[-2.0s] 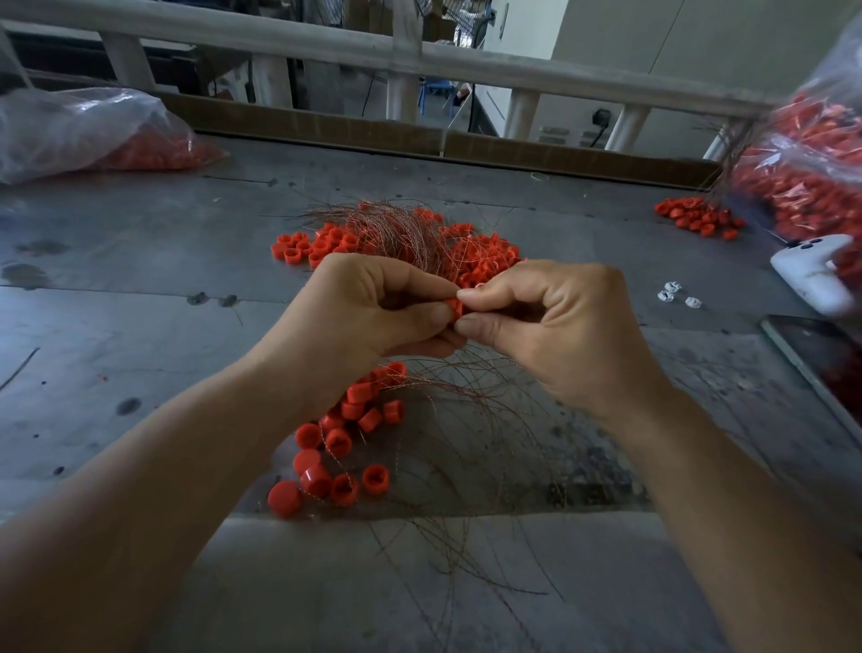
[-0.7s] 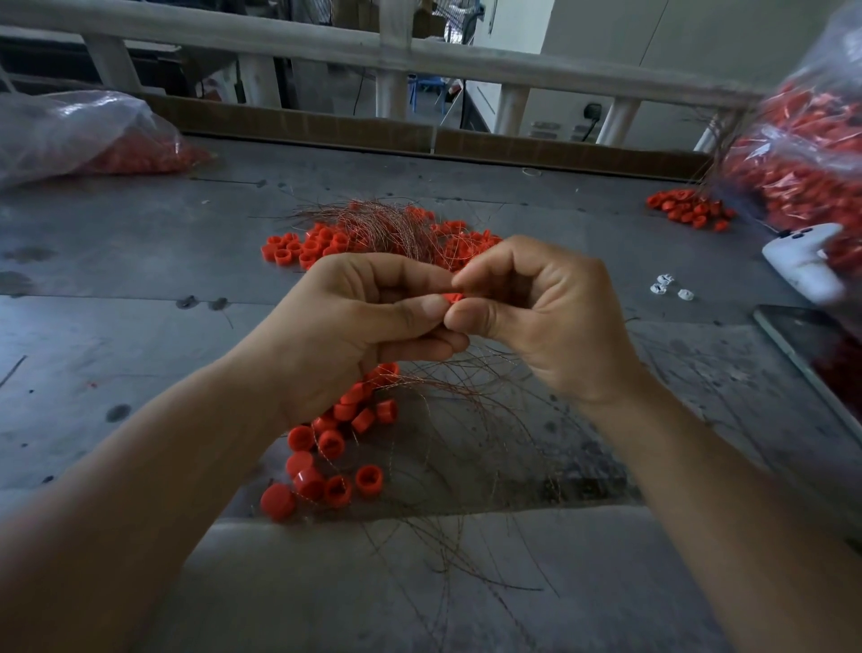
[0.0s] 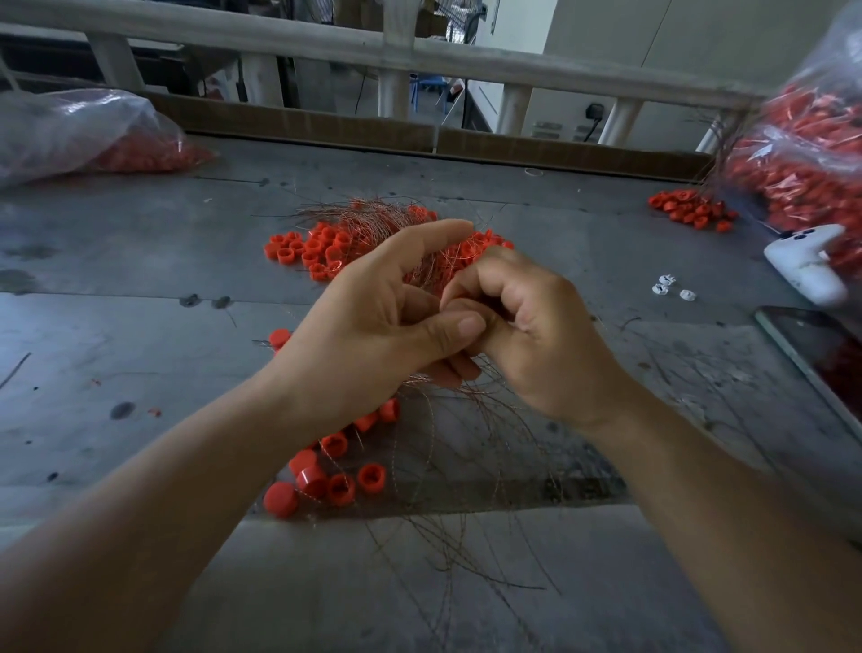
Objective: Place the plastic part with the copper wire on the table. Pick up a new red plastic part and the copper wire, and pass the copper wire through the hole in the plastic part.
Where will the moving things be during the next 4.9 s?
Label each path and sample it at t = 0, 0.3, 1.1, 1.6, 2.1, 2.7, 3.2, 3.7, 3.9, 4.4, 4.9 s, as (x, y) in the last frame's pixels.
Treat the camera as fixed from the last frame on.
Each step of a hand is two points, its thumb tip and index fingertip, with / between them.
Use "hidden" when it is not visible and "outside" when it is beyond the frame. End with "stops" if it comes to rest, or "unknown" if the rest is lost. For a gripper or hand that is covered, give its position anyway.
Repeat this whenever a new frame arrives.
red plastic cap: hidden hidden hidden hidden hidden hidden hidden (286, 209) (368, 241) (448, 307) (444, 299)
thin copper wire: hidden hidden (439, 307) (420, 327) (427, 344) (443, 346) (443, 346) (443, 346) hidden hidden hidden
thin copper wire: hidden hidden hidden hidden hidden (483, 272) (508, 251) (509, 255) (482, 263) (449, 291) (464, 283)
left hand: (482, 324)/(485, 222) (486, 299)/(486, 251) (381, 266)/(380, 225) (345, 297)/(358, 278) (298, 255)/(328, 240) (303, 276)/(322, 257) (303, 279)/(308, 282) (288, 205)/(282, 209) (372, 250)/(371, 246) (448, 319)/(457, 320) (437, 305)/(444, 307)
right hand: (438, 314)/(441, 315) (421, 307)/(426, 310) (447, 288)/(453, 305) (439, 308)/(443, 325) (437, 322)/(440, 328) (480, 260)/(480, 278) (505, 241)/(504, 262) (507, 246)/(503, 266) (479, 262)/(473, 257) (451, 292)/(442, 282) (464, 279)/(470, 282)

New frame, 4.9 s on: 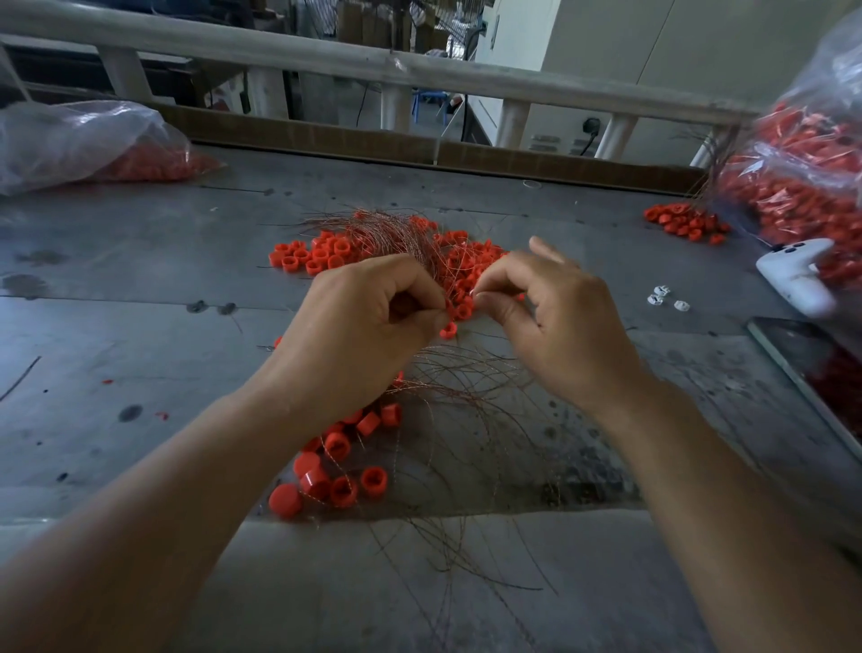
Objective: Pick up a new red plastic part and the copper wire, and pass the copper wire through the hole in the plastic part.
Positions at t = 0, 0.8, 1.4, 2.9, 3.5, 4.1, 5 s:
red plastic cap: (452, 311) (447, 300) (450, 294) (455, 283) (457, 281) stops
thin copper wire: (470, 295) (477, 286) (472, 293) (477, 284) (478, 284) stops
left hand: (444, 316)/(452, 319) (461, 326)/(469, 284) (463, 322)/(471, 277) (440, 320)/(478, 275) (445, 310)/(475, 269) stops
right hand: (470, 291)/(476, 294) (482, 277)/(481, 283) (475, 288)/(476, 297) (477, 280)/(479, 284) (479, 282)/(481, 288) (479, 283)/(480, 291) (474, 289)/(476, 274)

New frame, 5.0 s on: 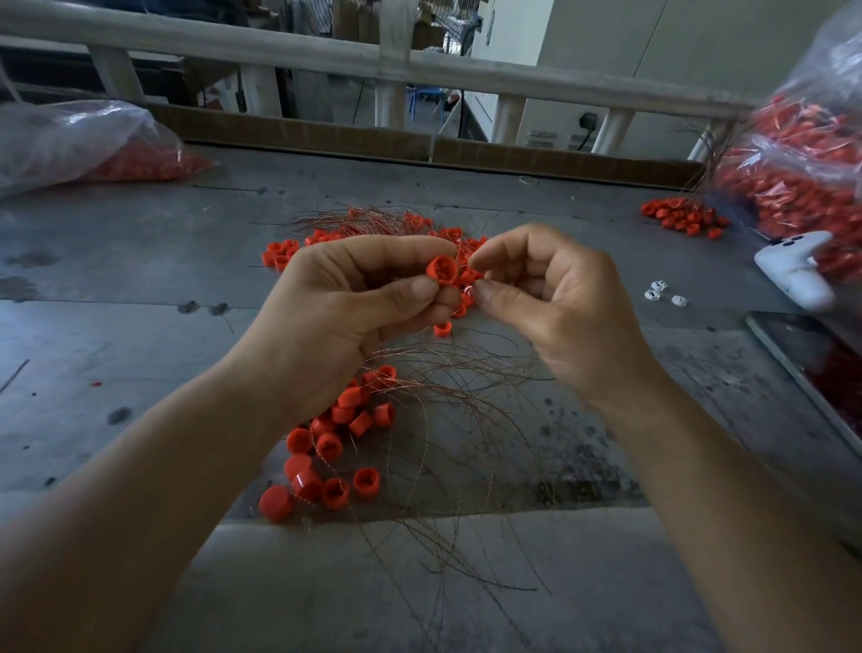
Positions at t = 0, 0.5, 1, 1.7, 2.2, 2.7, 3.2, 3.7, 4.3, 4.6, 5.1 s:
red plastic cap: (443, 269) (444, 272) (427, 254) (435, 266) (437, 273) (439, 281) (437, 289) (443, 299) (443, 310) (445, 313) hidden
small red plastic insert: hidden hidden hidden (535, 268) (504, 277) (495, 272) (454, 283) (450, 297) (449, 309) (451, 312) hidden
left hand: (428, 300)/(463, 263) (434, 295)/(466, 267) (420, 278)/(444, 250) (426, 283)/(449, 257) (429, 293)/(450, 265) (433, 301)/(454, 275) (435, 309)/(454, 276) (447, 317)/(460, 286) (441, 328)/(466, 315) (435, 331)/(464, 321) (472, 332)/(474, 272)
right hand: (462, 284)/(462, 268) (455, 285)/(482, 272) (508, 301)/(497, 286) (537, 255)/(517, 257) (497, 264)/(489, 261) (492, 264)/(480, 257) (447, 296)/(447, 260) (436, 312)/(440, 266) (436, 316)/(440, 286) (428, 326)/(435, 291) (425, 331)/(432, 326)

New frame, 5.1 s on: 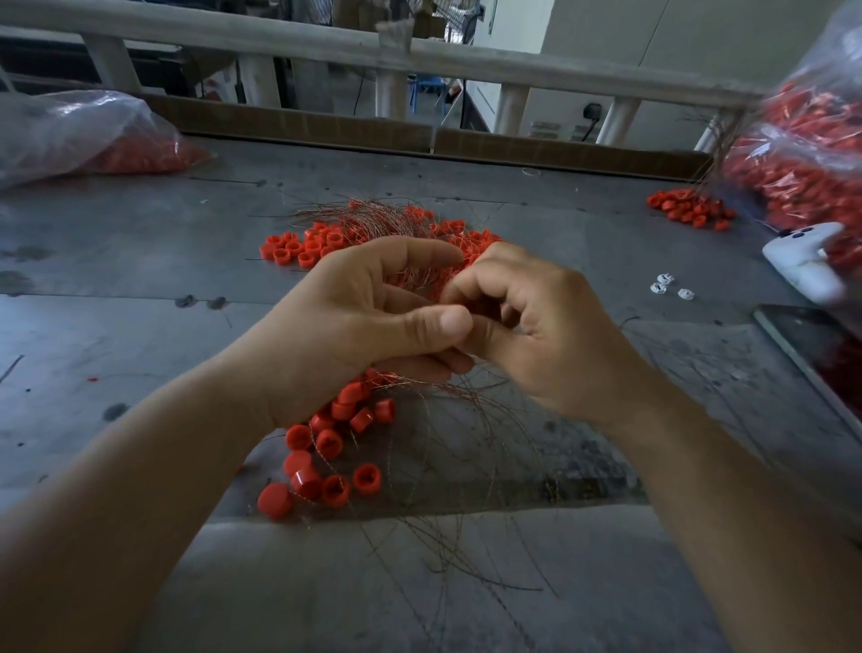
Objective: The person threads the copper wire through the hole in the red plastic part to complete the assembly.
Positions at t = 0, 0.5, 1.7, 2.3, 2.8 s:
thin copper wire: hidden hidden (438, 301) (418, 265) (417, 339)
left hand: (474, 325)/(476, 264) (468, 328)/(483, 244) (437, 334)/(437, 277) (317, 254)/(339, 229) (337, 351)/(353, 331)
right hand: (425, 325)/(432, 320) (423, 329)/(430, 322) (434, 304)/(422, 283) (472, 280)/(474, 290) (464, 331)/(474, 341)

